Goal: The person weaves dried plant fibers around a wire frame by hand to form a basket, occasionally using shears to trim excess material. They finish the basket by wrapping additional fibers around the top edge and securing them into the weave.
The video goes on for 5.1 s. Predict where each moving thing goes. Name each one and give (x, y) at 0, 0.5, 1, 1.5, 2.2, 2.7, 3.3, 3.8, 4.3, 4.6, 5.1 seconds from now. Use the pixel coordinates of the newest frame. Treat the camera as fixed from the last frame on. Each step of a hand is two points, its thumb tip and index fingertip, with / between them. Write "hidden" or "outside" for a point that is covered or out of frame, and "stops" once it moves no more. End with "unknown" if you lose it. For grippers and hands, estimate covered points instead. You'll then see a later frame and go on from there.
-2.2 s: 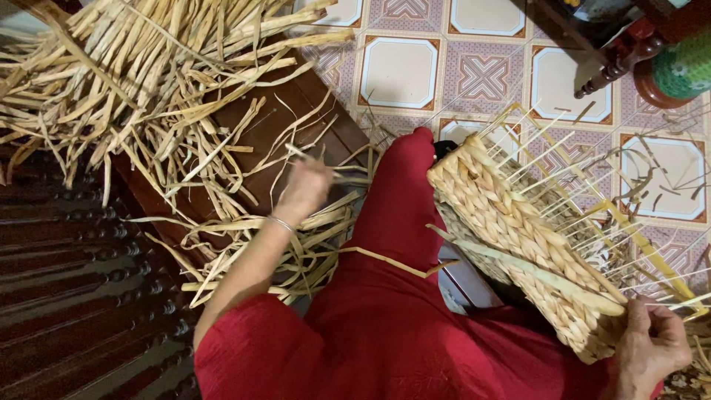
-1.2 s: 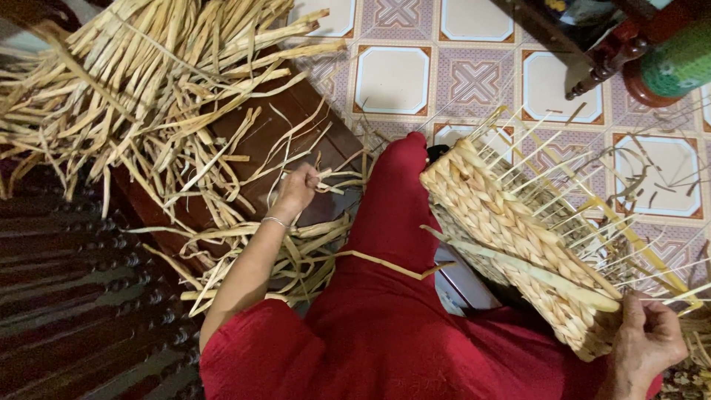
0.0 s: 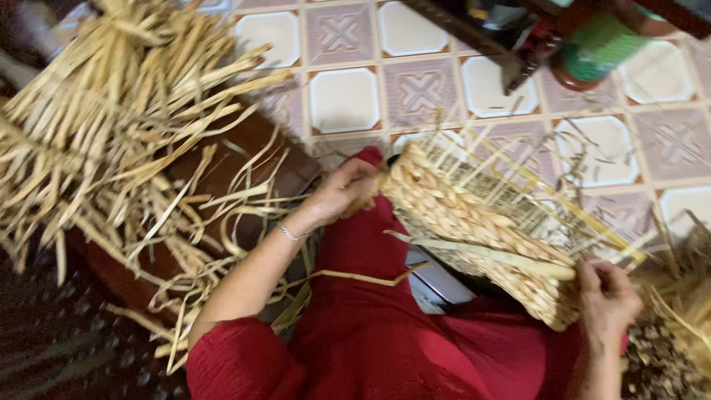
woven fiber basket on wire frame: (489, 228) (507, 200) (535, 214) (524, 227) stops
long tan dried fiber strand: (317, 228) (462, 254) (505, 264) (482, 277) (502, 299) (511, 299) (519, 313) (532, 339) (531, 339) (494, 289) (455, 108)
left hand: (374, 181)/(378, 176) (536, 248)/(542, 242) (511, 265)/(497, 273) (532, 274)/(527, 287) (560, 302)/(564, 307) (568, 306)/(571, 305) (586, 312)/(586, 308) (589, 339)/(587, 334) (593, 334)/(590, 334) (583, 269)/(585, 278) (545, 152)/(528, 162)
right hand: (585, 267)/(588, 263) (539, 261)/(545, 252) (622, 297)/(619, 294) (605, 395)/(597, 391) outside outside outside outside/(566, 374) outside/(555, 386) outside outside

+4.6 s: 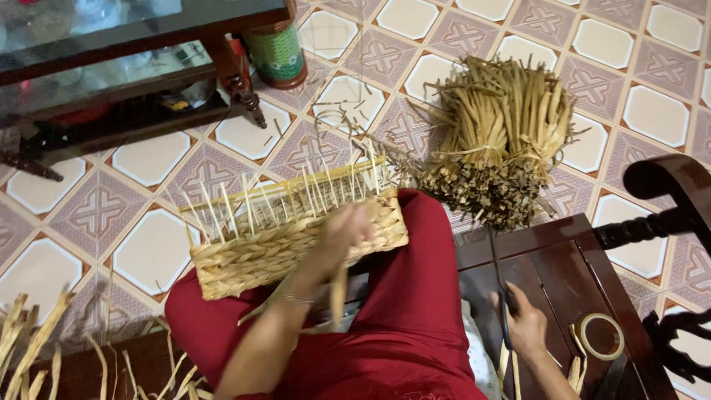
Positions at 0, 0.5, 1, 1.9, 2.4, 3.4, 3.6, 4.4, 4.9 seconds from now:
black-handled shears: (501, 293) (518, 315) (501, 335) hidden hidden hidden hidden hidden hidden
long tan dried fiber strand: (339, 278) (150, 221) (269, 235) (284, 230) (282, 231) (273, 240) (274, 270) (332, 269) (278, 225)
left hand: (363, 209)/(377, 209) (249, 180)/(252, 193) (348, 204)/(346, 206) (363, 204)/(357, 201) (359, 225)/(348, 213) (350, 196)/(354, 201) (351, 213)/(352, 216) (314, 218)/(311, 212) (312, 216)/(320, 206)
right hand: (493, 299)/(507, 283) (515, 334)/(532, 314) (467, 248)/(470, 243) (369, 204)/(370, 199) (365, 191)/(373, 174) (363, 202)/(362, 207) (354, 197)/(351, 193) (347, 192)/(352, 176) (346, 221)/(333, 199)

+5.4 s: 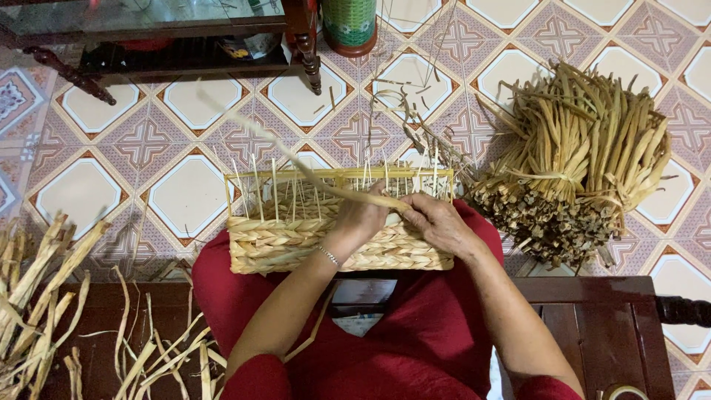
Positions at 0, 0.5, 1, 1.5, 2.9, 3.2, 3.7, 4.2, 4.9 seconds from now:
long tan dried fiber strand: (306, 172) (308, 199) (289, 215) (284, 209) (354, 278) (354, 260) (310, 210) (347, 179) (308, 213)
left hand: (386, 202)/(384, 188) (397, 240)/(399, 241) (366, 223)/(352, 220) (362, 225)/(369, 222) (332, 220)/(341, 216) (360, 267)/(348, 249) (333, 207)/(332, 199) (367, 201)/(362, 206) (330, 207)/(327, 209)
right hand: (403, 215)/(397, 213) (395, 209)/(395, 204) (387, 208)/(393, 218) (386, 200)/(380, 201) (378, 201)/(386, 215) (383, 199)/(384, 184) (369, 217)/(371, 209) (379, 214)/(383, 217) (370, 212)/(380, 223)

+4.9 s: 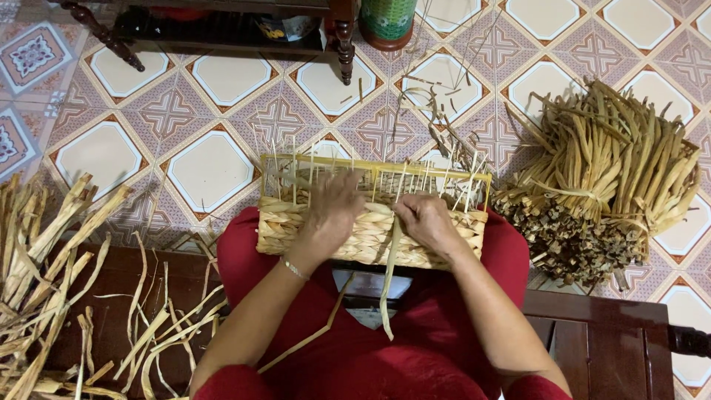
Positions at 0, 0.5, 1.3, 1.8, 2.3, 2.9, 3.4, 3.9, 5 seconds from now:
woven fiber basket on wire frame: (373, 213) (372, 212) (375, 215) (373, 217) (368, 218) (374, 213) (379, 217) (391, 213) (386, 216)
long tan dried fiber strand: (333, 203) (321, 225) (322, 236) (327, 245) (328, 245) (329, 243) (341, 254) (341, 262) (357, 164)
left hand: (356, 200)/(354, 201) (388, 267)/(374, 210) (382, 203)/(369, 197) (366, 197)/(366, 189) (325, 191)/(332, 189) (315, 207)/(307, 207) (309, 219)/(303, 230) (321, 221)/(312, 225) (359, 205)/(359, 204)
right hand: (392, 210)/(400, 222) (396, 196)/(398, 180) (388, 196)/(387, 193) (383, 214)/(377, 212) (383, 218)/(373, 202) (495, 217)/(494, 207) (509, 218)/(506, 206) (436, 215)/(436, 215) (377, 220)/(374, 218)

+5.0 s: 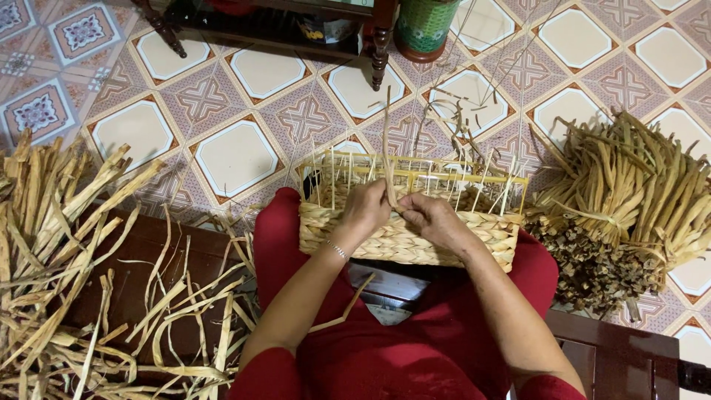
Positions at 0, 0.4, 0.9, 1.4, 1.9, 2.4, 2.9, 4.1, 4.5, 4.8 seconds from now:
woven fiber basket on wire frame: (411, 213) (415, 210) (413, 209) (416, 212) (413, 211) (414, 212) (421, 217) (409, 215) (420, 211) (426, 208)
long tan dried fiber strand: (388, 161) (343, 207) (331, 226) (324, 224) hidden hidden hidden hidden hidden hidden
tan dried fiber strand: hidden hidden hidden hidden hidden hidden hidden (201, 336) (167, 344) (260, 257)
left hand: (385, 201)/(385, 200) (395, 234)/(398, 231) (354, 234)/(353, 222) (369, 211)/(370, 209) (377, 211)/(373, 210) (356, 208)/(352, 193) (342, 220)/(344, 222) (196, 299)/(208, 295) (154, 260)/(165, 252) (333, 208)/(338, 204)
right hand: (403, 216)/(399, 214) (397, 206)/(398, 210) (393, 201)/(398, 212) (388, 213)/(383, 208) (389, 206)/(389, 202) (384, 216)/(382, 219) (391, 208)/(397, 208) (396, 202)/(398, 202) (398, 209)/(396, 204) (398, 208)/(401, 206)

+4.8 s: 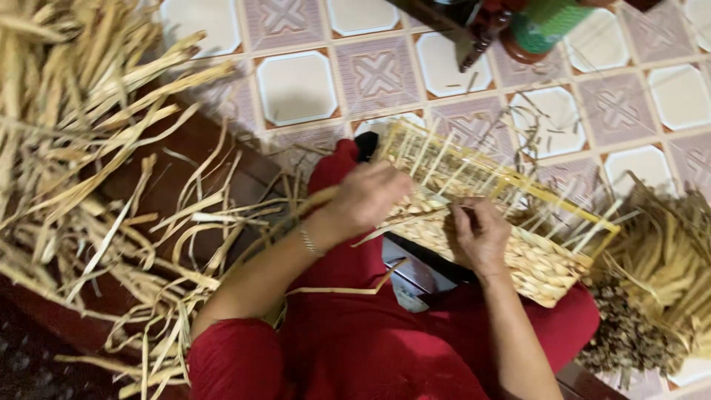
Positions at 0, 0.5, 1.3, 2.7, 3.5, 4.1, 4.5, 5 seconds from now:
tan dried fiber strand: (311, 202) (367, 206) (375, 190) (368, 237) (343, 252) (350, 248) (355, 246) (360, 245)
thin dried fiber strand: hidden hidden hidden hidden hidden (217, 221) (230, 214) (299, 212)
left hand: (402, 182)/(408, 180) (443, 199)/(444, 201) (409, 171)/(415, 167) (384, 186)/(377, 186) (249, 238)/(250, 231) (200, 237)/(197, 238) (247, 217)/(249, 216) (339, 181)/(337, 180)
right hand: (458, 206)/(463, 204) (454, 210)/(457, 209) (445, 196)/(442, 188) (444, 188)/(446, 196) (451, 191)/(452, 186) (454, 190)/(455, 186) (455, 191)/(454, 189) (460, 190)/(466, 187)

